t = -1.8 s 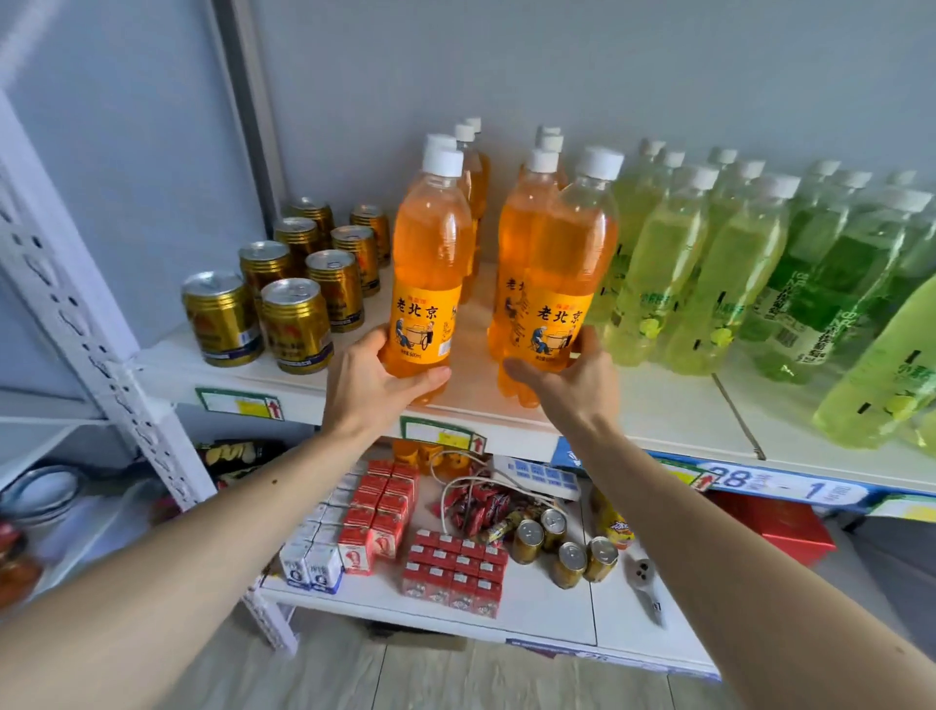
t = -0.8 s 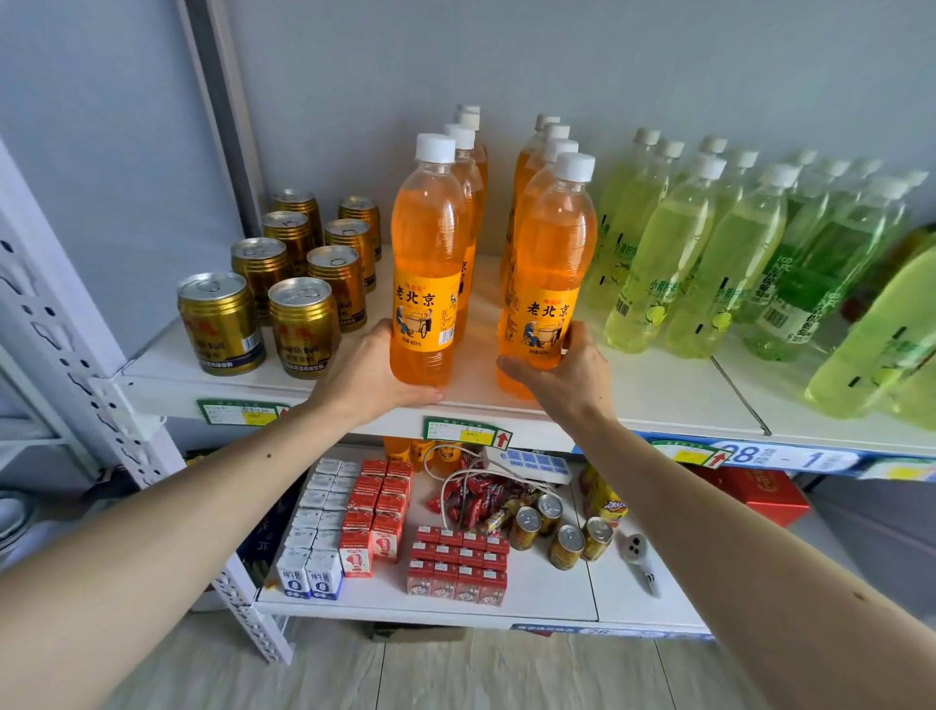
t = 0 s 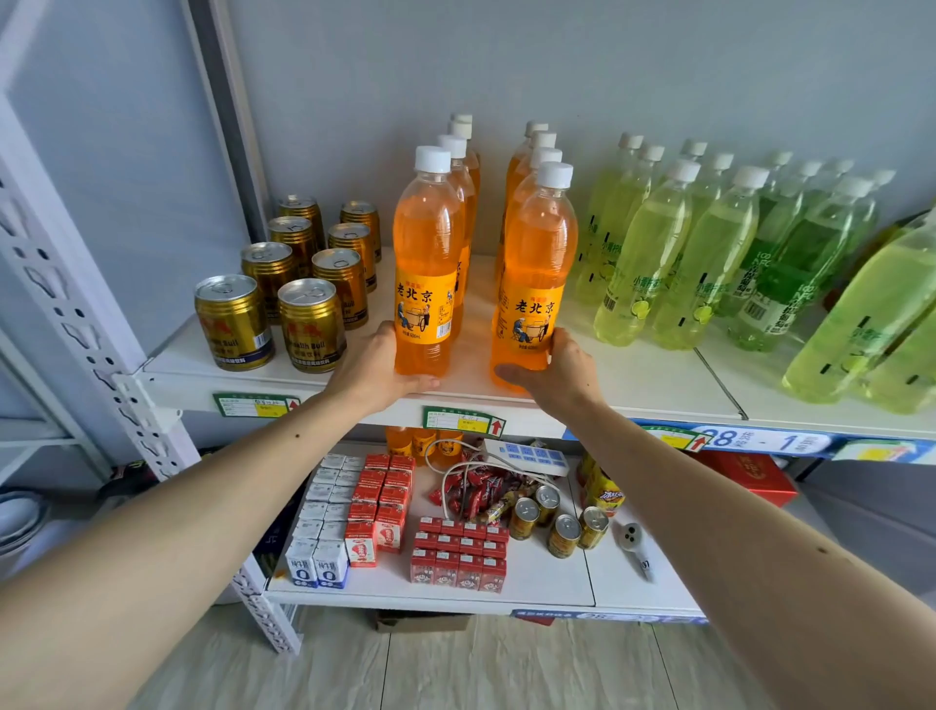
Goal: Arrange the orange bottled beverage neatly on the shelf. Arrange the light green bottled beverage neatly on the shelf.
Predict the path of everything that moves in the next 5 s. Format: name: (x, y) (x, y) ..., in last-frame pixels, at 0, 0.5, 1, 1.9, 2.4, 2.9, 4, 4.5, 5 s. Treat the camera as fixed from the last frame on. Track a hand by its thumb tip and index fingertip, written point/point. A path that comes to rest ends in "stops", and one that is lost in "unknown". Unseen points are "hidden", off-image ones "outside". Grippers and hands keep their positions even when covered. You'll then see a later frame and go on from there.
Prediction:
light green lime soda bottle: (708, 263) (708, 263) (708, 263) (708, 263) (708, 263) (708, 263) (708, 263) (708, 263) (723, 251)
left hand: (445, 386)/(407, 337) (443, 392)/(389, 358) (649, 449)/(637, 402) (663, 436)/(636, 391) (674, 335)/(624, 291) (660, 318)/(618, 297) (657, 319)/(609, 292) (650, 327)/(611, 324) (719, 327)/(656, 305)
right hand: (498, 368)/(534, 340) (544, 398)/(575, 360) (703, 454)/(707, 402) (709, 439)/(708, 401) (704, 256)/(736, 206) (644, 216)/(671, 198) (639, 217)/(665, 193) (738, 211)/(782, 184) (732, 198)/(750, 182)

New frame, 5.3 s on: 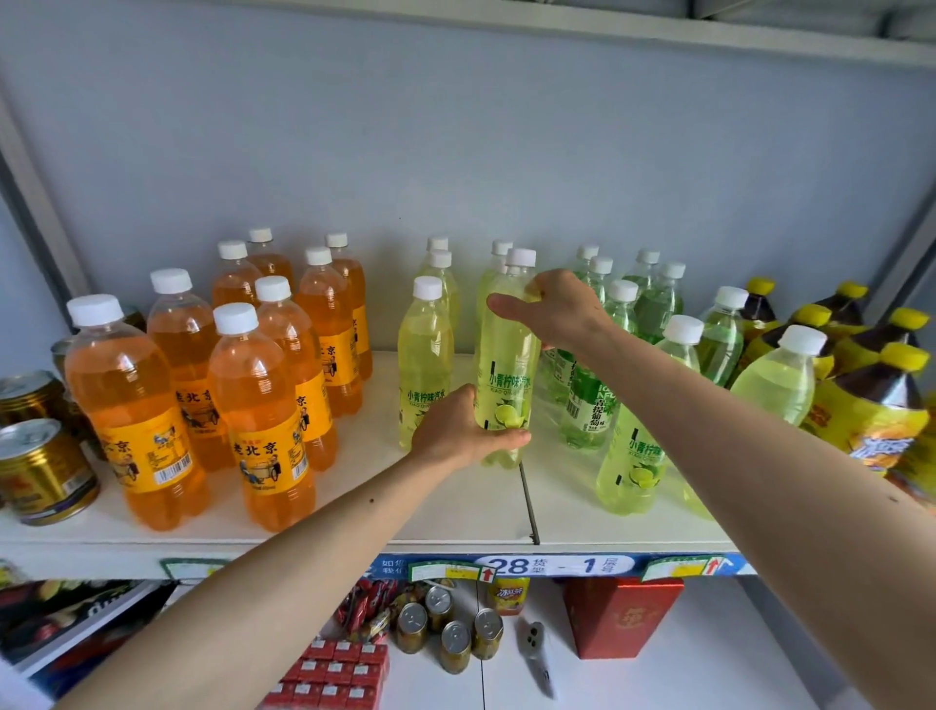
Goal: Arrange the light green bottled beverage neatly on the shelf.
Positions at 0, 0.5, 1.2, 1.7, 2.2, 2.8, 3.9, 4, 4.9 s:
light green lime soda bottle: (507, 359) (507, 370) (512, 381) stops
light green lime soda bottle: (443, 285) (443, 285) (443, 285) (443, 285) (429, 282) (410, 234) (430, 307) (429, 306) (435, 297)
light green lime soda bottle: (434, 252) (434, 252) (434, 252) (434, 252) (434, 252) (434, 252) (434, 252) (434, 252) (413, 233)
left hand: (533, 437)/(492, 409) (500, 443)/(473, 408) (456, 387)/(444, 360) (390, 249)/(375, 218) (382, 246)/(382, 215) (405, 241)/(409, 209) (388, 257)/(391, 233) (390, 256)/(393, 232) (394, 231)/(390, 192)
right hand: (487, 294)/(527, 295) (485, 326)/(527, 307) (491, 266)/(537, 265) (414, 264)/(458, 263) (415, 252)/(446, 247) (399, 148)/(415, 162) (419, 281)/(454, 278) (414, 277)/(452, 278) (406, 164)/(430, 177)

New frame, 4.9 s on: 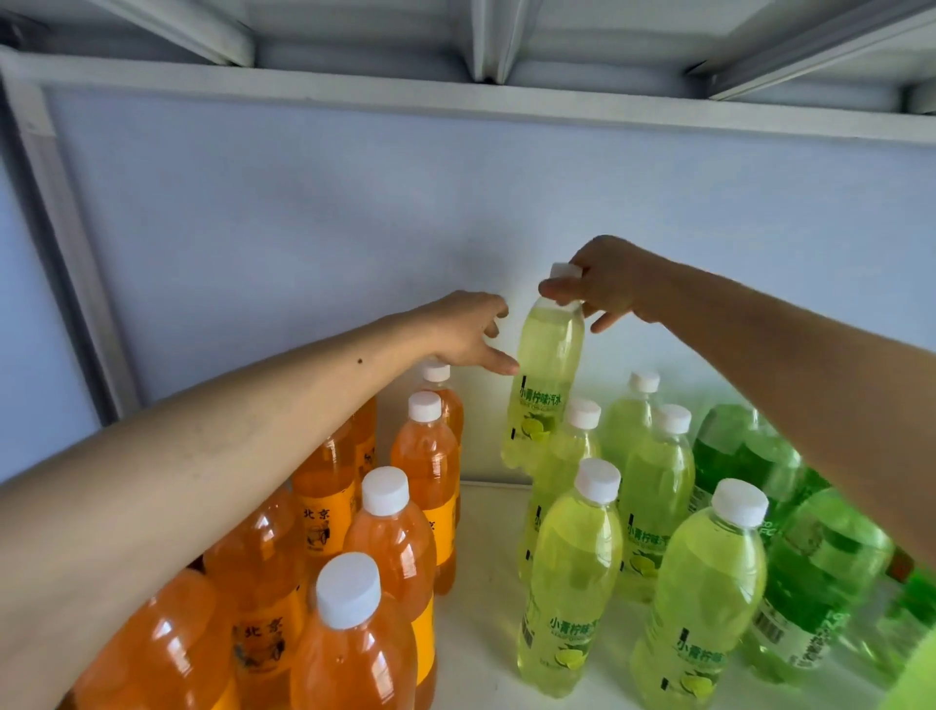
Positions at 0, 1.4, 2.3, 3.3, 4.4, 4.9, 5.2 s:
light green lime soda bottle: (544, 373) (545, 416) (549, 405) stops
light green lime soda bottle: (630, 417) (630, 417) (637, 416) (654, 332) (626, 426) stops
light green lime soda bottle: (657, 490) (657, 490) (657, 490) (657, 490) (657, 490) (670, 461) (683, 374)
left hand: (519, 371)/(505, 314) (517, 396)/(507, 360) (559, 389)/(547, 354) (629, 338)/(623, 295) (600, 362)/(594, 317) (627, 384)/(623, 333) (661, 420)/(653, 336)
right hand: (538, 288)/(559, 298) (541, 385)/(571, 385) (632, 386)/(646, 375) (658, 241)/(675, 248) (634, 358)/(669, 381) (663, 395)/(690, 398) (699, 272)/(706, 287)

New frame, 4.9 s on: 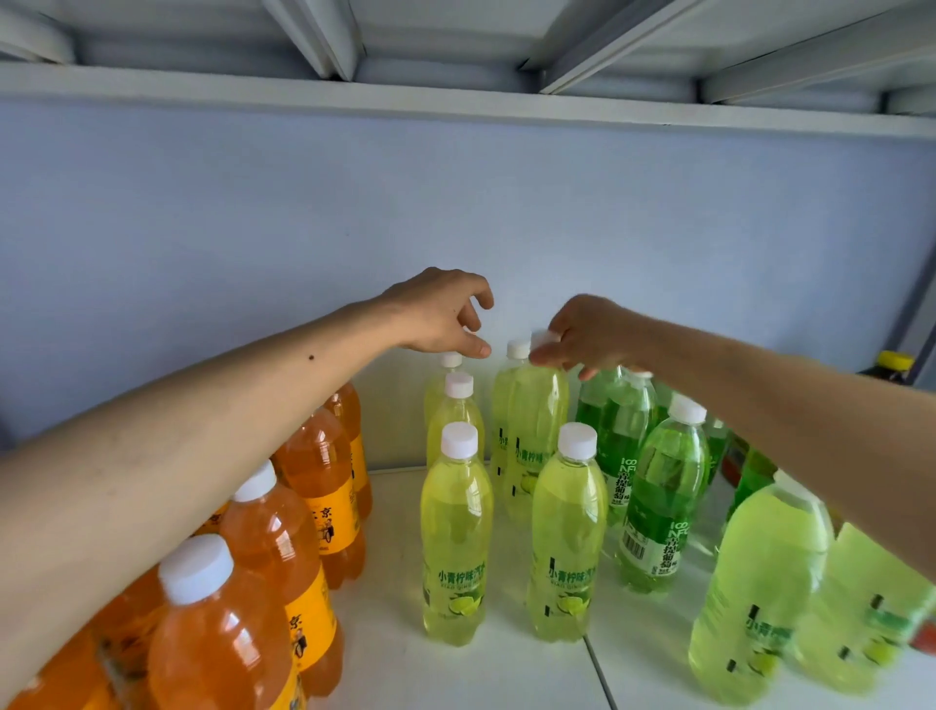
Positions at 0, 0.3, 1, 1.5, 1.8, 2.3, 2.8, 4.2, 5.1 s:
light green lime soda bottle: (537, 417) (532, 338) (537, 377) (537, 438) (533, 440) (540, 422) stops
light green lime soda bottle: (760, 589) (760, 589) (760, 589) (760, 589) (760, 589) (760, 589) (760, 589) (734, 546) (628, 598)
light green lime soda bottle: (863, 615) (863, 615) (863, 615) (863, 615) (863, 615) (863, 615) (863, 615) (906, 578) (771, 587)
left hand: (490, 354)/(488, 308) (517, 381)/(512, 308) (512, 375)/(504, 314) (486, 384)/(480, 342) (485, 383)/(479, 342) (530, 394)/(530, 343) (781, 545)/(737, 457) (805, 685)/(704, 626) outside/(605, 678)
right hand: (525, 360)/(553, 361) (531, 247)/(545, 260) (524, 302)/(549, 313) (531, 390)/(562, 390) (524, 397)/(553, 387) (614, 355)/(620, 315) (917, 479)/(894, 412) (824, 665)/(859, 610) (715, 701)/(737, 646)

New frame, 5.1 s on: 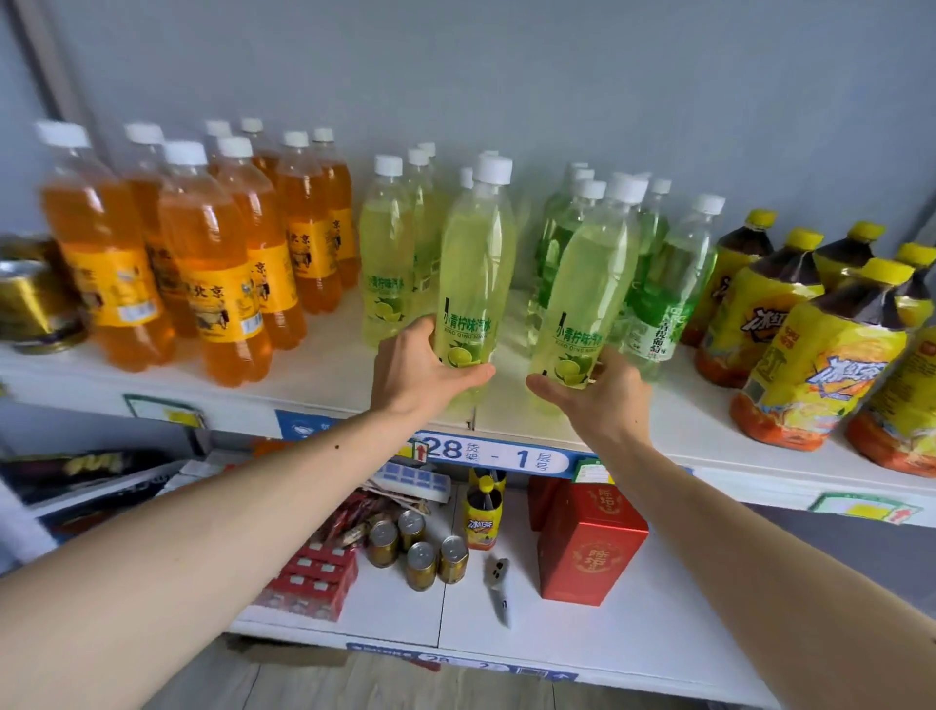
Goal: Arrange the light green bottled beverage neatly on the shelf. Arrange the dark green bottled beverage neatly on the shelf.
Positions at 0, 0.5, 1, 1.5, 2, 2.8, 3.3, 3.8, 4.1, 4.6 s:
light green lime soda bottle: (474, 275) (361, 281) (358, 276) (362, 284) stops
light green lime soda bottle: (585, 293) (464, 298) (459, 297) stops
dark green grape soda bottle: (563, 249) (563, 249) (563, 249) (563, 249) (563, 249) (563, 249) (575, 272) (568, 274) (580, 265) (577, 269)
left hand: (498, 367)/(457, 345) (389, 361)/(354, 337) (388, 362)/(351, 335) (371, 377)/(321, 365) (556, 449)/(540, 399) (594, 465)/(587, 424) (597, 370)/(555, 333) (581, 357)/(544, 320) (599, 339)/(557, 313) (596, 349)/(548, 322)
right hand: (531, 376)/(571, 365) (419, 373)/(461, 356) (417, 379)/(464, 360) (478, 388)/(531, 354) (630, 437)/(650, 395) (648, 471)/(655, 425) (600, 318)/(631, 273) (556, 248)/(597, 231) (573, 211)/(604, 222) (566, 230)/(604, 224)

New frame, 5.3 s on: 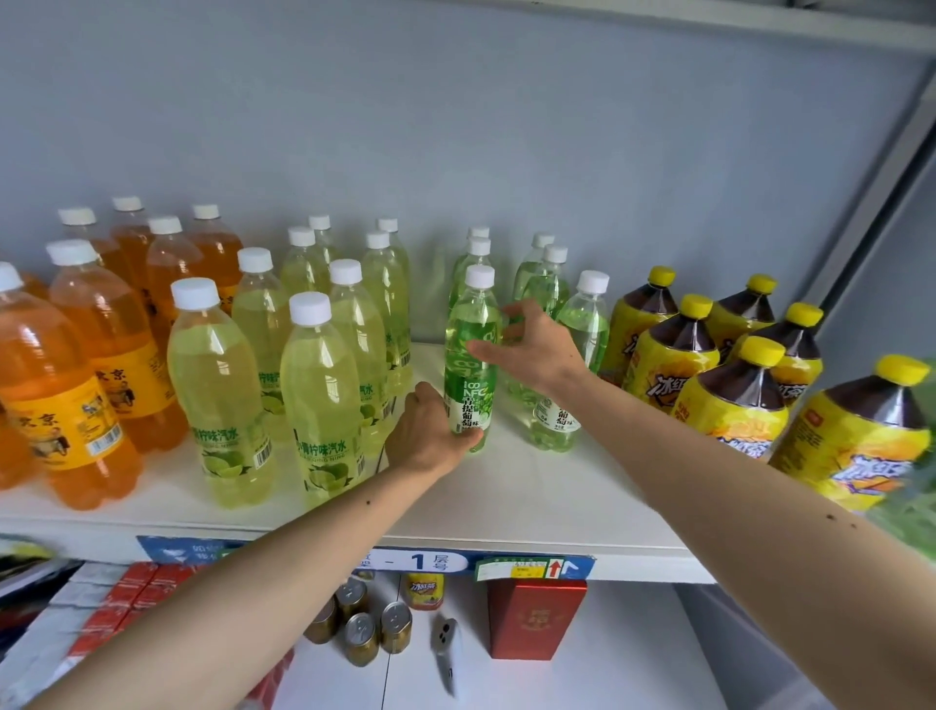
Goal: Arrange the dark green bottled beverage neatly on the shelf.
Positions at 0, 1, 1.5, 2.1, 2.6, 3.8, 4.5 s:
dark green grape soda bottle: (572, 359) (575, 357) (574, 369) (575, 388) stops
dark green grape soda bottle: (469, 263) (469, 263) (469, 263) (469, 263) (469, 263) (456, 261) (465, 310)
left hand: (482, 427)/(439, 404) (592, 441)/(550, 404) (581, 463)/(556, 413) (542, 367)/(535, 318) (434, 243)/(429, 206) (451, 246)/(449, 206) (439, 251)/(445, 216)
right hand: (466, 343)/(507, 308) (559, 305)/(613, 326) (559, 330)/(603, 345) (577, 263)/(617, 237) (454, 234)/(494, 225) (444, 185)/(470, 195) (460, 270)/(490, 268)

